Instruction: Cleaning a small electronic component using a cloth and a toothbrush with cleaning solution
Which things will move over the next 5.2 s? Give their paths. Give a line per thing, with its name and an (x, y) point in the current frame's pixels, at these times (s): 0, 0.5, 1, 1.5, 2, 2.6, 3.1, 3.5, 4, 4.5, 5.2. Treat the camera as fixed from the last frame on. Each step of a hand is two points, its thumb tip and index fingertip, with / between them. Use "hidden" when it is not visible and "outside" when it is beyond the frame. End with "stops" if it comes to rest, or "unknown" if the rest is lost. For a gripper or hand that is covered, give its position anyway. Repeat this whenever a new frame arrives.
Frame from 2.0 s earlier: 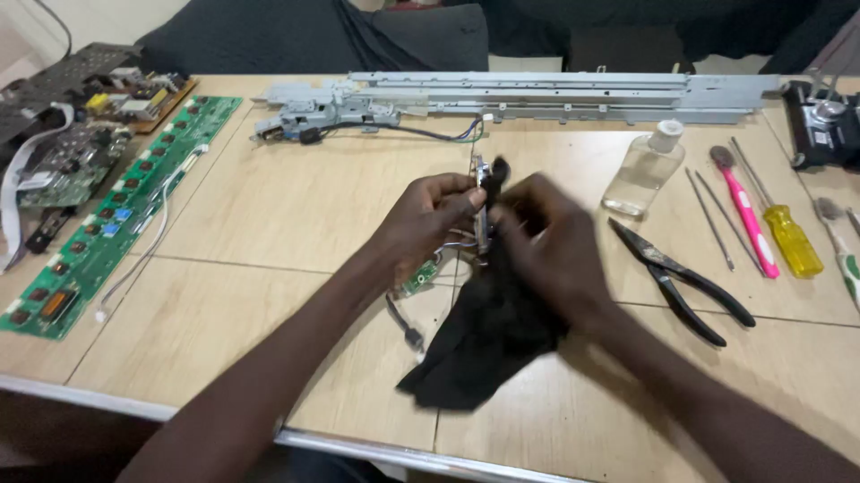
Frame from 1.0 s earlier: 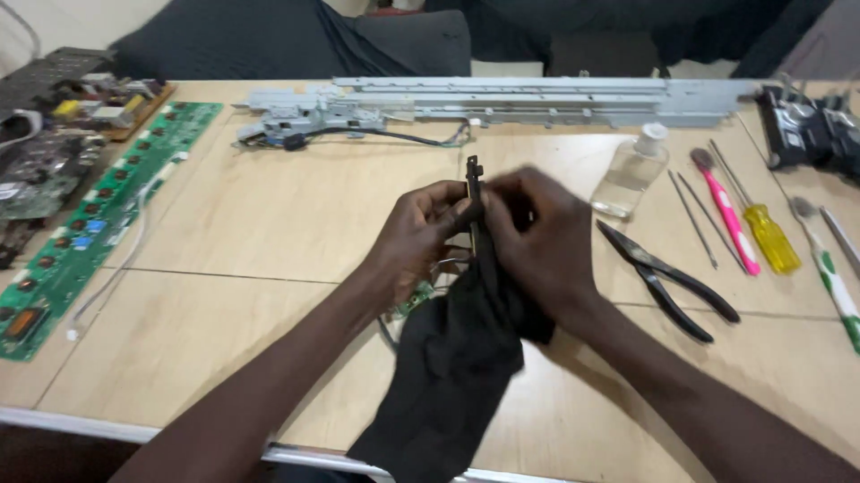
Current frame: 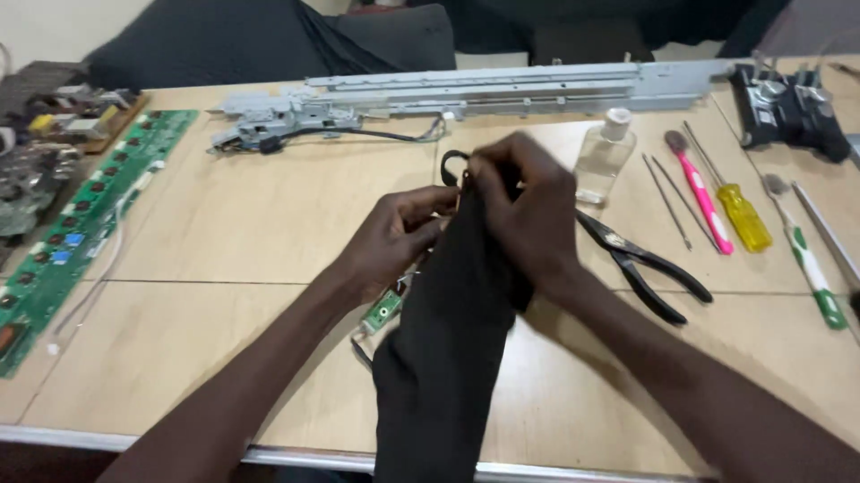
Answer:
black button circuit strip with attached wires: (454, 215) (442, 204) (413, 186) (424, 182) (396, 165) (393, 165) (406, 174) (406, 171) (391, 161) (376, 152) (377, 155)
black cloth: (443, 342) (455, 346) (453, 372) (451, 362) (466, 345) (466, 367) (478, 340) (471, 358) stops
left hand: (457, 220)/(470, 197) (442, 198)/(454, 176) (404, 184)/(417, 149) (419, 177)/(434, 152) (388, 156)/(398, 142) (385, 158)/(399, 136) (398, 167)/(416, 145) (392, 165)/(409, 150) (376, 156)/(401, 136) (361, 146)/(385, 125) (363, 151)/(389, 124)
right hand: (473, 159)/(478, 156) (454, 195)/(447, 172) (443, 243)/(439, 231) (441, 215)/(443, 203) (471, 199)/(468, 187) (433, 281)/(429, 275) (504, 195)/(482, 174) (469, 210)/(461, 198) (427, 279)/(422, 263) (423, 268)/(407, 258) (434, 268)/(421, 264)

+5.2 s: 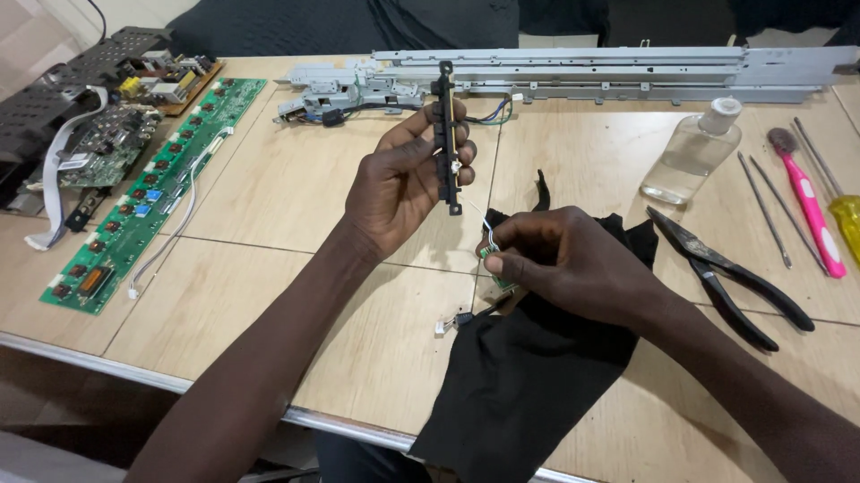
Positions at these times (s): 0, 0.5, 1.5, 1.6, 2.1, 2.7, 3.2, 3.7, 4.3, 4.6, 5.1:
black button circuit strip with attached wires: (449, 138) (465, 158) (483, 189) (475, 189) (475, 179) (485, 175) (486, 177) (496, 175) (500, 182) stops
left hand: (435, 133)/(464, 106) (454, 147)/(484, 124) (473, 186)/(499, 171) (471, 187)/(494, 171) (470, 179)/(491, 157) (472, 166)/(492, 153) (474, 164)/(487, 154) (480, 171)/(515, 154) (484, 175)/(514, 170) (486, 171)/(511, 180) (482, 168)/(500, 177)
right hand: (496, 261)/(482, 255) (492, 236)/(489, 200) (497, 252)/(491, 221) (496, 249)/(489, 229) (501, 234)/(494, 228) (504, 229)/(497, 223) (516, 207)/(508, 210) (515, 209)/(507, 215) (518, 210)/(508, 219) (517, 208)/(508, 223) (523, 209)/(512, 225)

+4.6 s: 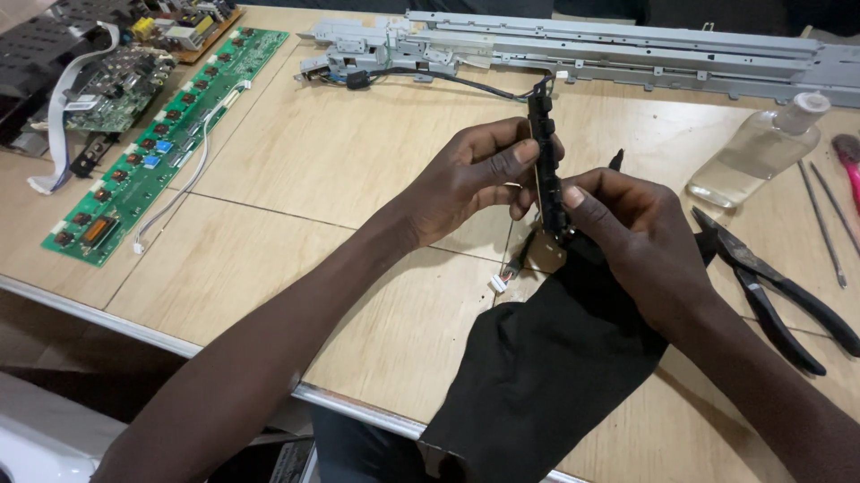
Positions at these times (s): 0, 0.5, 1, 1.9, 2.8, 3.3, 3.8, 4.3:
black button circuit strip with attached wires: (547, 162) (546, 165) (529, 139) (506, 159) (480, 136) (503, 161) (510, 188) (513, 190)
black cloth: (551, 360) (551, 360) (551, 360) (551, 360) (637, 298) (615, 284) (592, 274) (589, 284)
left hand: (536, 148)/(559, 160) (530, 144)/(544, 156) (511, 130)/(533, 120) (558, 188)/(565, 156) (535, 154)/(526, 122) (568, 175)/(551, 154) (573, 194)/(555, 175) (576, 190)/(556, 173)
right hand: (561, 193)/(547, 208) (565, 194)/(550, 210) (584, 181)/(566, 177) (583, 175)/(583, 171) (664, 144)/(674, 151) (621, 160)/(634, 163) (601, 171)/(599, 160) (588, 187)/(587, 178)

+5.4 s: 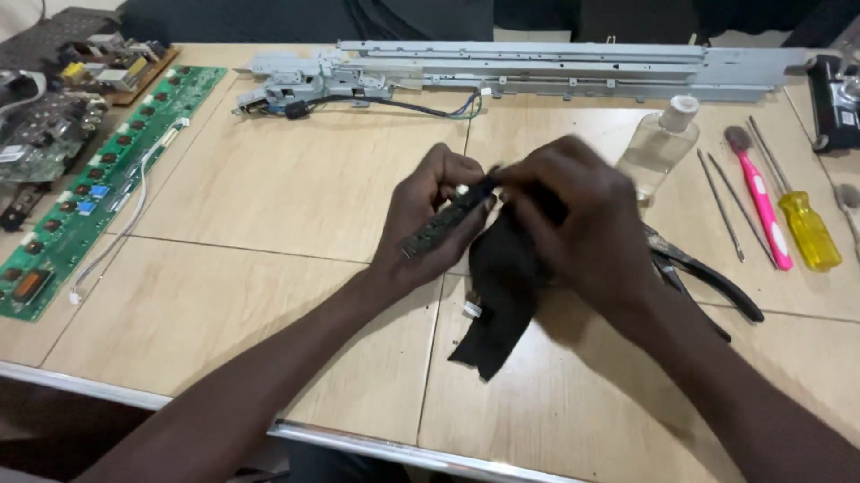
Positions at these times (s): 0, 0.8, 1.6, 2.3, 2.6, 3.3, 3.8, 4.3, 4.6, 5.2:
black button circuit strip with attached wires: (451, 215) (460, 234) (445, 228) (442, 238) (441, 239) (448, 239) (449, 233) (450, 229) (451, 231) (451, 237)
black cloth: (505, 282) (507, 298) (489, 307) (485, 308) (486, 309) (503, 295) (502, 291) (520, 272) (517, 272) (528, 269)
left hand: (487, 200)/(478, 183) (494, 219)/(489, 199) (485, 228)/(468, 217) (489, 247)/(456, 220) (486, 242)/(454, 219) (486, 248)/(468, 221) (475, 245)/(469, 219) (494, 209)/(479, 205) (484, 206)/(480, 208) (488, 232)/(481, 216)
right hand: (512, 191)/(499, 176) (493, 222)/(475, 213) (454, 259)/(435, 256) (457, 269)/(435, 264) (472, 269)/(435, 265) (479, 253)/(460, 239) (476, 260)/(463, 233) (524, 228)/(508, 198) (522, 192)/(508, 183) (528, 223)/(512, 186)

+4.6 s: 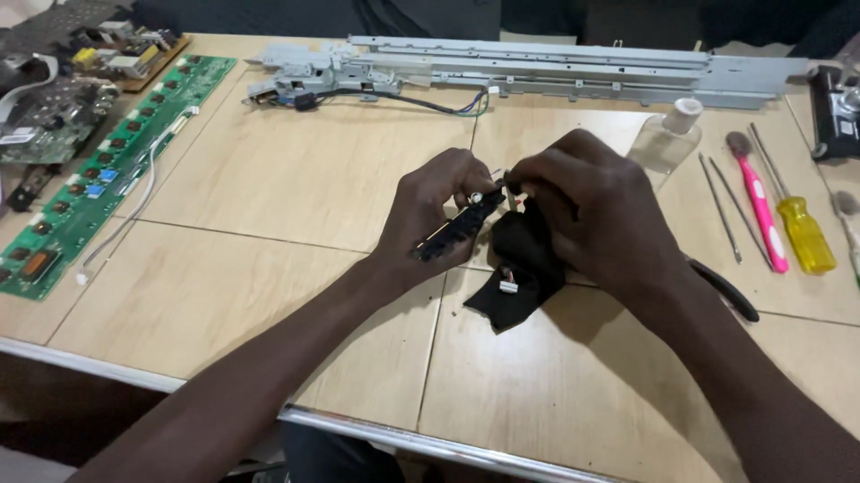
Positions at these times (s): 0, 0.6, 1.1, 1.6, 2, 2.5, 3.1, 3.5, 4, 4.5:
black button circuit strip with attached wires: (458, 224) (458, 229) (456, 229) (462, 230) (456, 222) (462, 213) (458, 217) (457, 213) (455, 221) (477, 243)
black cloth: (524, 264) (529, 264) (537, 259) (501, 290) (505, 291) (501, 299) (572, 262) (578, 260) (579, 248) (550, 263)
left hand: (492, 200)/(487, 202) (494, 226)/(489, 209) (460, 221)/(483, 206) (481, 222)/(469, 204) (472, 241)/(468, 201) (475, 216)/(464, 197) (474, 220)/(454, 203) (470, 214)/(458, 202) (459, 205)/(457, 188) (496, 188)/(501, 191)
right hand: (529, 188)/(516, 179) (533, 220)/(518, 183) (557, 178)/(534, 168) (485, 245)/(458, 234) (474, 264)/(442, 252) (463, 261)/(449, 236) (444, 252)/(451, 255) (445, 250)/(458, 262) (459, 314)/(473, 322) (534, 171)/(526, 171)

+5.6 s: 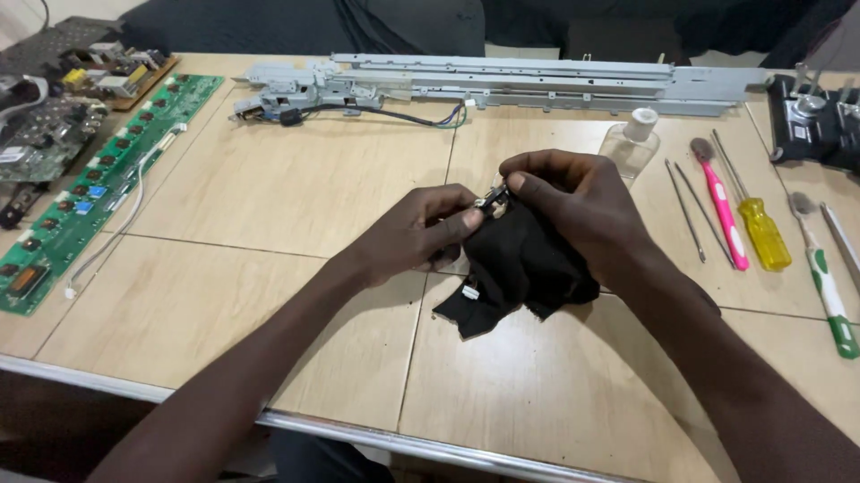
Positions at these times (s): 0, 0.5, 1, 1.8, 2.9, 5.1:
black button circuit strip with attached wires: (481, 207) (477, 198) (466, 202) (416, 134) (389, 117) (436, 168)
left hand: (475, 216)/(488, 227) (479, 205)/(477, 209) (477, 207)/(478, 205) (409, 147)/(413, 156) (378, 132)/(381, 149) (423, 173)/(427, 164)

